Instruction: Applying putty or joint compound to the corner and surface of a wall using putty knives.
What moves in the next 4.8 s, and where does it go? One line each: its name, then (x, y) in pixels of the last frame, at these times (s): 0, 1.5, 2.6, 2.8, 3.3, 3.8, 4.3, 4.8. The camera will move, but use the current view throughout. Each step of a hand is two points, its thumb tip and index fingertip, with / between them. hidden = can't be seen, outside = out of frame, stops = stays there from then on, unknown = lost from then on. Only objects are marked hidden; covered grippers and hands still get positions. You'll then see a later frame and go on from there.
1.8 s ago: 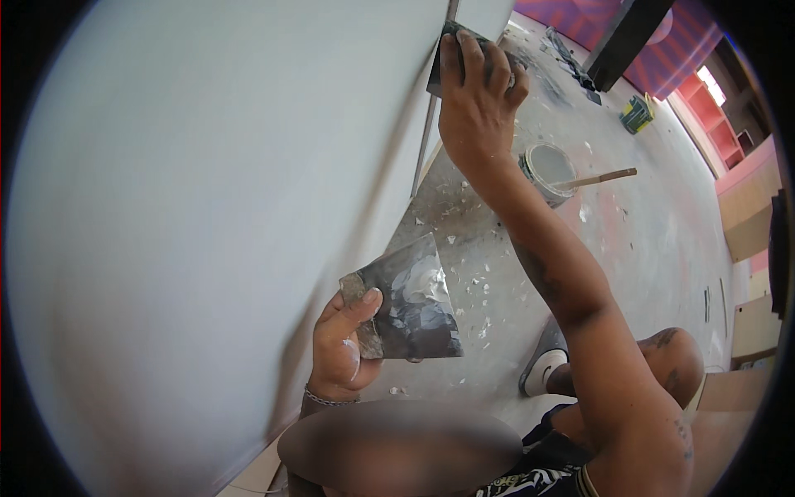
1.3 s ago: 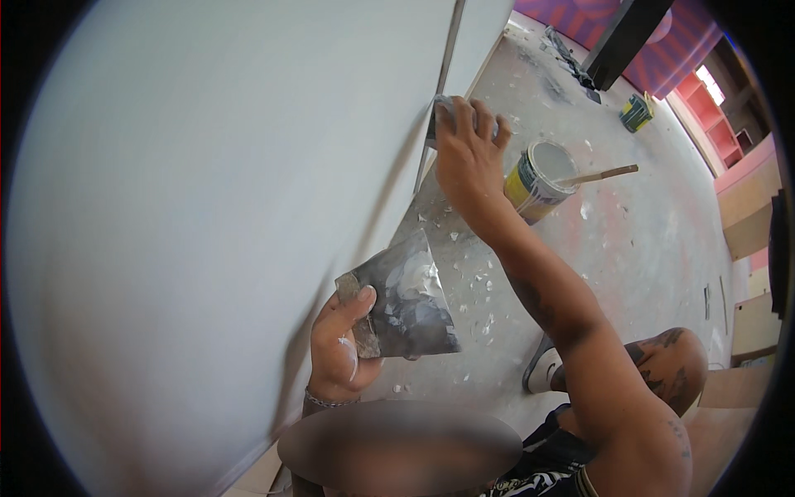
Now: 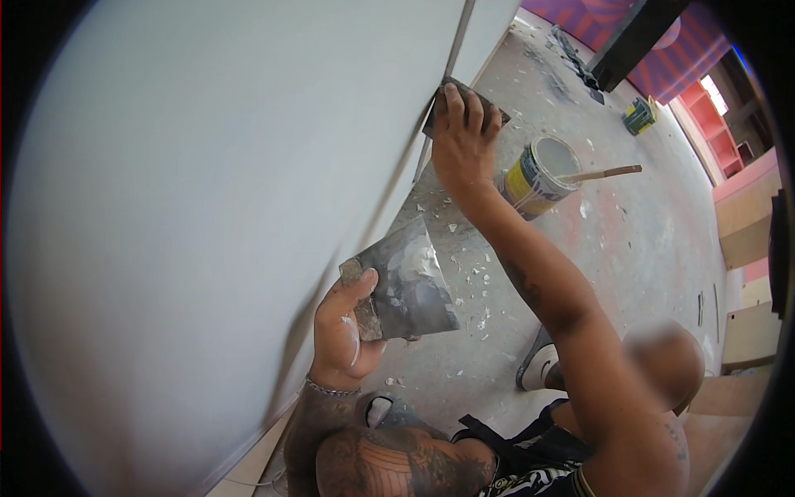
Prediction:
wide metal putty knife with crusted grip: (401, 286) (417, 288) (440, 278) (440, 277) (401, 258) (428, 264) (423, 246) (409, 272)
small flat rectangular putty scraper: (463, 112) (479, 98) (547, 40) (519, 20) (457, 210) (490, 91) (506, 209) (498, 156)
left hand: (365, 271)/(389, 254) (383, 271)/(406, 256) (411, 255)/(429, 242) (411, 258)/(430, 244) (367, 249)/(384, 233) (388, 252)/(406, 237) (402, 231)/(416, 214) (387, 261)/(398, 246)
right hand: (441, 127)/(446, 96) (455, 114)/(455, 81) (554, 80)/(528, 42) (539, 48)/(499, 10) (495, 223)/(459, 214) (508, 108)/(483, 81) (512, 227)/(499, 209) (492, 175)/(477, 151)

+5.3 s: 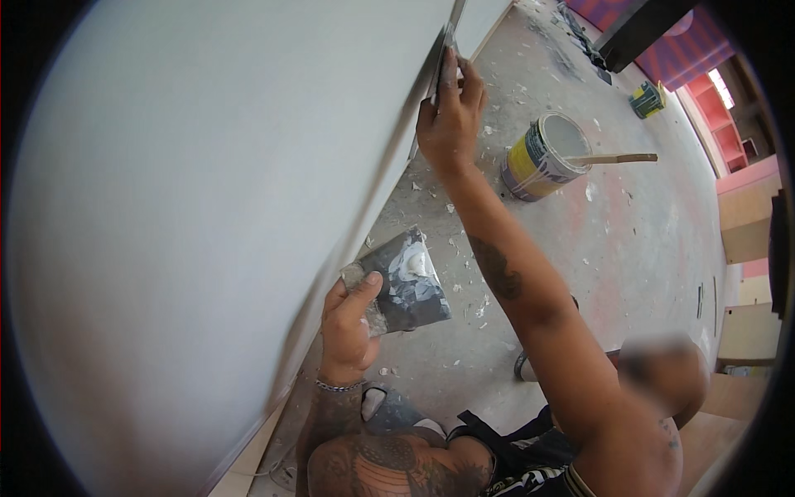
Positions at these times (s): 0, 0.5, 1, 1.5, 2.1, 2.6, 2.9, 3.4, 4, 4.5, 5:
small flat rectangular putty scraper: (441, 65) (451, 76) (459, 82) (476, 69) (474, 71) (459, 110) (482, 62) (467, 80) (483, 62) (469, 83) (453, 141)
right hand: (437, 101)/(450, 53) (446, 106)/(447, 62) (437, 99)/(440, 65) (453, 87)/(453, 51) (443, 87)/(446, 56) (434, 124)/(435, 93) (462, 84)/(458, 45) (441, 96)/(441, 62) (455, 79)/(450, 43) (437, 101)/(442, 69) (446, 165)/(434, 133)

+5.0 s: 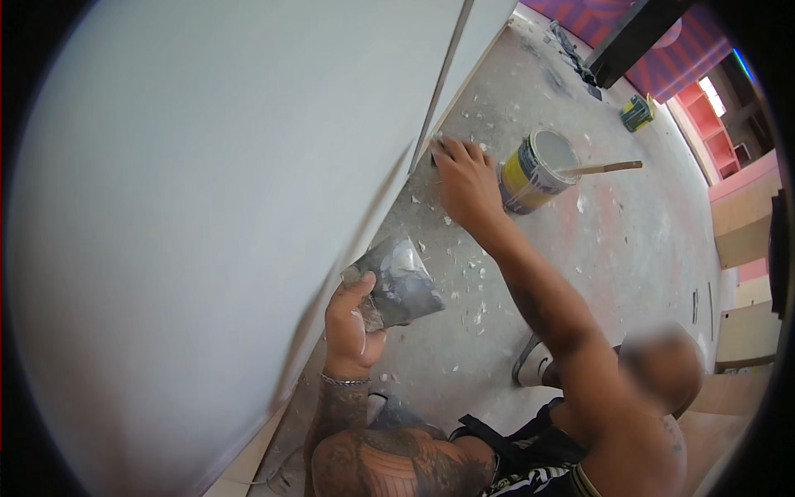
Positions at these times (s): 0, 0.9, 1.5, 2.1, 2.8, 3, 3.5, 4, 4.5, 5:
wide metal putty knife with crusted grip: (395, 281) (420, 269) (399, 255) (407, 293) (402, 299) (404, 296) (401, 296) stops
small flat rectangular putty scraper: (452, 154) (464, 116) (477, 223) (456, 127) (449, 151) (456, 128) (450, 135) (437, 166) (461, 117) (451, 135)
left hand: (369, 277)/(384, 262) (390, 260)/(406, 248) (381, 243)/(395, 229) (389, 288)/(399, 274) (384, 295)/(394, 279) (385, 289)/(395, 276) (380, 292)/(389, 279) stops
right hand: (445, 177)/(435, 147) (478, 134)/(453, 111) (490, 246)/(472, 229) (456, 153)/(460, 119) (448, 176)/(450, 140) (444, 154)/(439, 120) (433, 154)/(430, 130) (420, 181)/(420, 159) (441, 136)/(438, 108) (431, 152)/(430, 130)

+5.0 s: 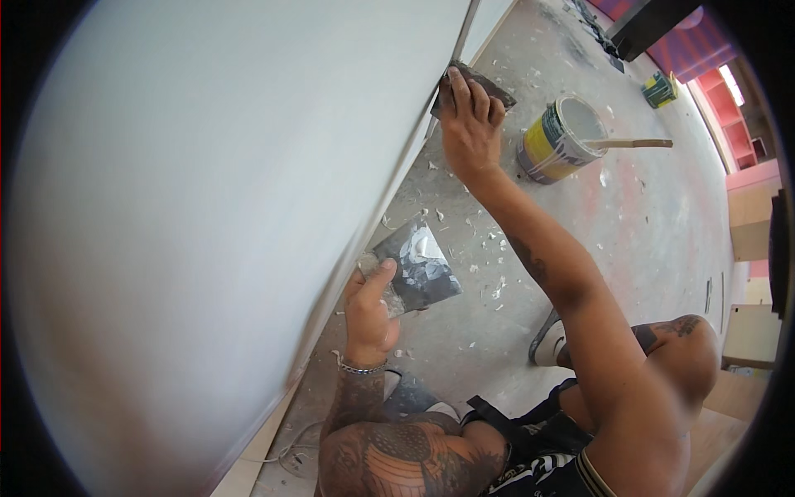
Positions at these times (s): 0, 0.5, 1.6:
wide metal putty knife with crusted grip: (411, 267) (412, 267) (425, 240)
small flat rectangular putty scraper: (471, 94) (459, 135) (482, 224)
left hand: (387, 263)/(399, 246) (385, 263)/(395, 246) (398, 229)/(417, 209)
right hand: (449, 112)/(448, 89) (445, 151)/(441, 127) (484, 209)/(478, 202)

